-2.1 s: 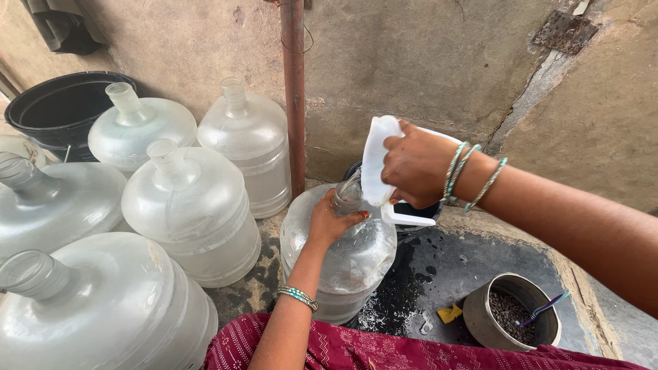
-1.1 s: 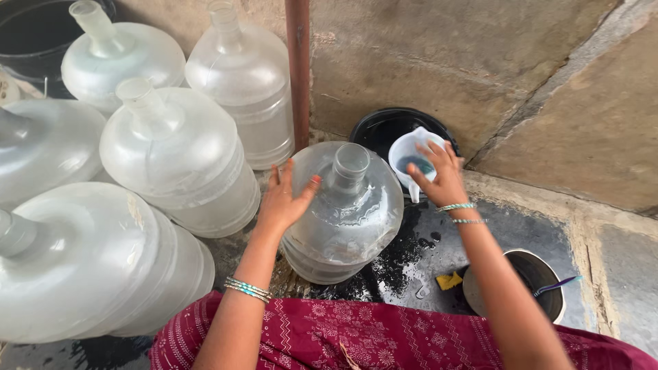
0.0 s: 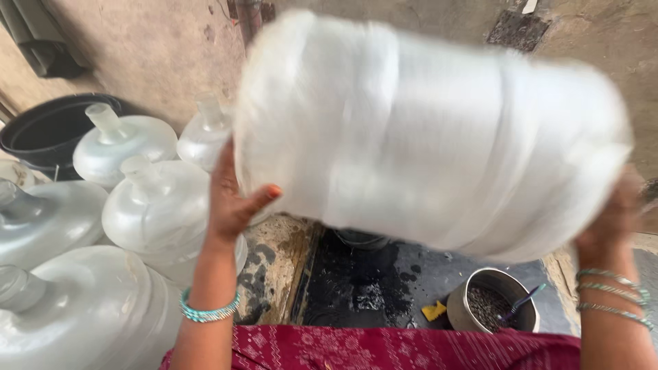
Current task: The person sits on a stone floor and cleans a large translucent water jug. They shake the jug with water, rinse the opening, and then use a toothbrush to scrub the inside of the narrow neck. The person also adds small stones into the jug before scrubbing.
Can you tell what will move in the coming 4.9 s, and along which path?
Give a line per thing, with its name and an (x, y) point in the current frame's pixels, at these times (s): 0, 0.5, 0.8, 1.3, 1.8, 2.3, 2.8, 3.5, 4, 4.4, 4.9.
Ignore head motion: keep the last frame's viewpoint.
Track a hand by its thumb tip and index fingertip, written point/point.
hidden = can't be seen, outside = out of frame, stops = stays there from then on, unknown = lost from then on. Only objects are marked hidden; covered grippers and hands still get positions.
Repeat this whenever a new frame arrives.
large translucent water jug: (427, 139) (343, 243) (384, 146) (364, 252) (387, 170) (358, 244) (372, 198) (396, 155) (359, 266) (378, 161) (360, 250)
left hand: (278, 192)/(246, 130) (278, 197)/(263, 196) (218, 185)/(224, 140) (293, 204)/(275, 210) (262, 210)/(258, 162) (288, 205)/(270, 203) (290, 199)/(269, 170) (232, 195)/(240, 165) (292, 217)/(277, 223) (228, 189)/(242, 163) (297, 207)/(277, 206)
right hand: (568, 175)/(548, 162) (465, 247)/(453, 258) (560, 185)/(535, 182) (497, 235)/(492, 249) (528, 199)/(506, 193) (493, 232)/(483, 252) (504, 218)/(489, 223) (593, 195)/(572, 201) (486, 245)/(476, 277) (554, 200)/(540, 193) (490, 239)/(478, 265)

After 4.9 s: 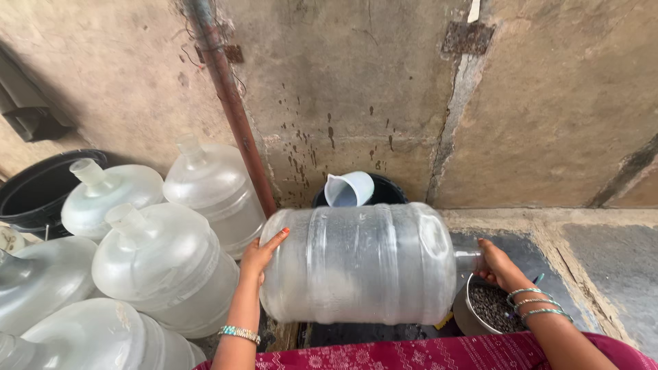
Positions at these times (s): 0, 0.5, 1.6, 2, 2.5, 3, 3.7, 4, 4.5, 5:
large translucent water jug: (358, 264) (373, 161) (351, 191) (348, 263) (366, 186) (360, 237) (360, 230) (351, 256) (356, 185) (344, 239)
left hand: (288, 230)/(270, 232) (247, 217)/(237, 184) (259, 209)/(244, 190) (276, 230)/(262, 237) (269, 216)/(245, 186) (269, 217)/(270, 223) (279, 216)/(257, 201) (273, 228)/(270, 231) (229, 215)/(218, 197) (264, 224)/(251, 222)
right hand: (482, 238)/(475, 265) (528, 186)/(517, 188) (514, 201)/(498, 206) (475, 233)/(471, 249) (526, 186)/(512, 192) (499, 214)/(491, 226) (498, 221)/(485, 244) (480, 233)/(475, 259) (521, 200)/(509, 203) (485, 217)/(472, 229)

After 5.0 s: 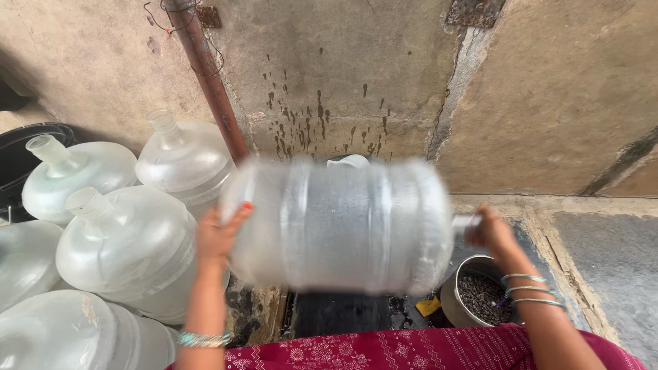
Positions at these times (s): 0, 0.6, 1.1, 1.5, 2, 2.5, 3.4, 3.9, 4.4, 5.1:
large translucent water jug: (337, 225) (344, 214) (355, 137) (500, 172) (620, 156) (533, 130) (609, 146) (596, 142) (579, 140) (595, 132)
left hand: (249, 209)/(235, 205) (260, 205)/(238, 191) (278, 154)/(241, 106) (591, 185)/(549, 85) (595, 190)/(584, 98) (506, 257)/(499, 232) (524, 236)/(520, 223) (504, 251)/(501, 239) (515, 254)/(511, 241) (518, 250)/(511, 233)
right hand: (488, 203)/(473, 215) (490, 216)/(475, 223) (537, 196)/(512, 181) (496, 232)/(479, 217) (499, 240)/(485, 225) (495, 247)/(487, 236) (522, 236)/(503, 222) (538, 255)/(517, 237) (530, 245)/(511, 231) (512, 247)/(500, 233)

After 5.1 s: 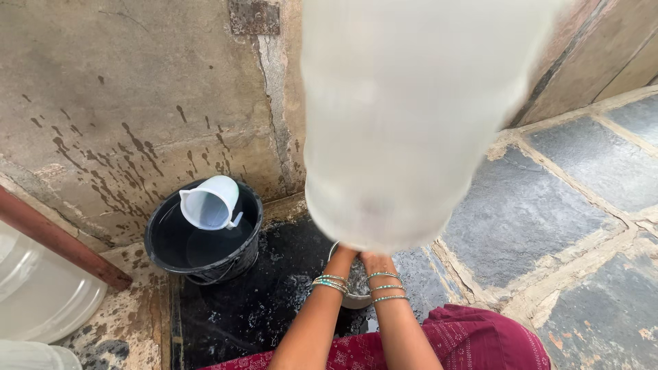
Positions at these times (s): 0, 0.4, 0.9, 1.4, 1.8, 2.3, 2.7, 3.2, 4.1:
large translucent water jug: (406, 108) (416, 117) (409, 73) (347, 78) (307, 84) (410, 98) (364, 77) (342, 84) (302, 57)
left hand: (381, 221)/(373, 208) (375, 231)/(366, 218) (387, 196)/(376, 181) (372, 201)/(360, 186) (359, 217)/(335, 204) (382, 215)/(366, 196) (381, 195)/(373, 188) (374, 207)/(370, 194) (337, 193)/(332, 177)
right hand: (379, 219)/(368, 209) (386, 229)/(374, 220) (389, 197)/(373, 184) (369, 202)/(356, 193) (350, 218)/(338, 213) (379, 209)/(360, 203) (381, 207)/(368, 210) (381, 211)/(361, 203) (347, 199)/(337, 193)

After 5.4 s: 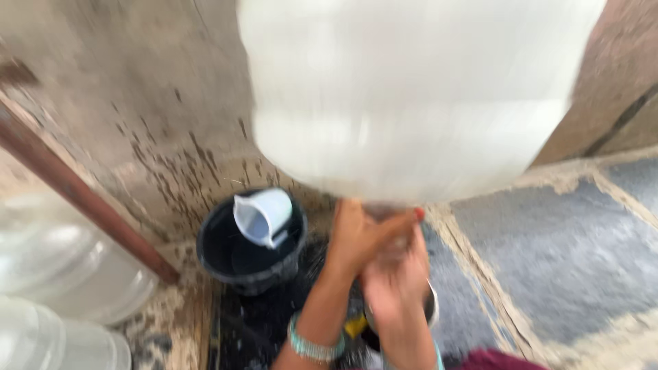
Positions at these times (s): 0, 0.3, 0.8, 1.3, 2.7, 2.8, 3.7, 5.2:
large translucent water jug: (411, 82) (350, 72) (406, 88) (279, 91) (320, 126) (315, 105) (238, 114) (14, 145)
left hand: (391, 217)/(376, 192) (378, 212)/(368, 194) (399, 216)/(388, 202) (354, 216)/(354, 206) (293, 240)/(297, 228) (254, 235)/(267, 220) (255, 256)/(268, 243) (122, 245)/(142, 229)
right hand: (406, 221)/(383, 201) (370, 227)/(356, 214) (402, 223)/(392, 213) (382, 231)/(373, 221) (282, 275)/(283, 247) (279, 238)/(284, 221) (246, 253)/(254, 229) (272, 249)/(275, 214)

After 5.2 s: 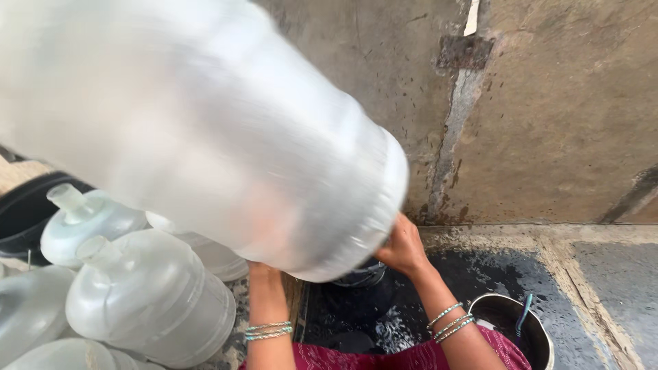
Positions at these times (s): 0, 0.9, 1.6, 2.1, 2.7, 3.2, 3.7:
large translucent water jug: (200, 123) (411, 144) (474, 144) (236, 146) (490, 158) (253, 150) (493, 158)
left hand: (249, 213)/(261, 204) (289, 201)/(289, 180) (286, 216)/(314, 178) (242, 214)/(264, 197) (291, 202)/(306, 169) (259, 208)/(276, 201) (304, 212)/(322, 177)
right hand: (367, 243)/(375, 210) (372, 249)/(386, 221) (386, 237)/(401, 211) (371, 247)/(384, 212) (393, 236)/(402, 218) (379, 243)/(389, 221) (397, 231)/(402, 217)

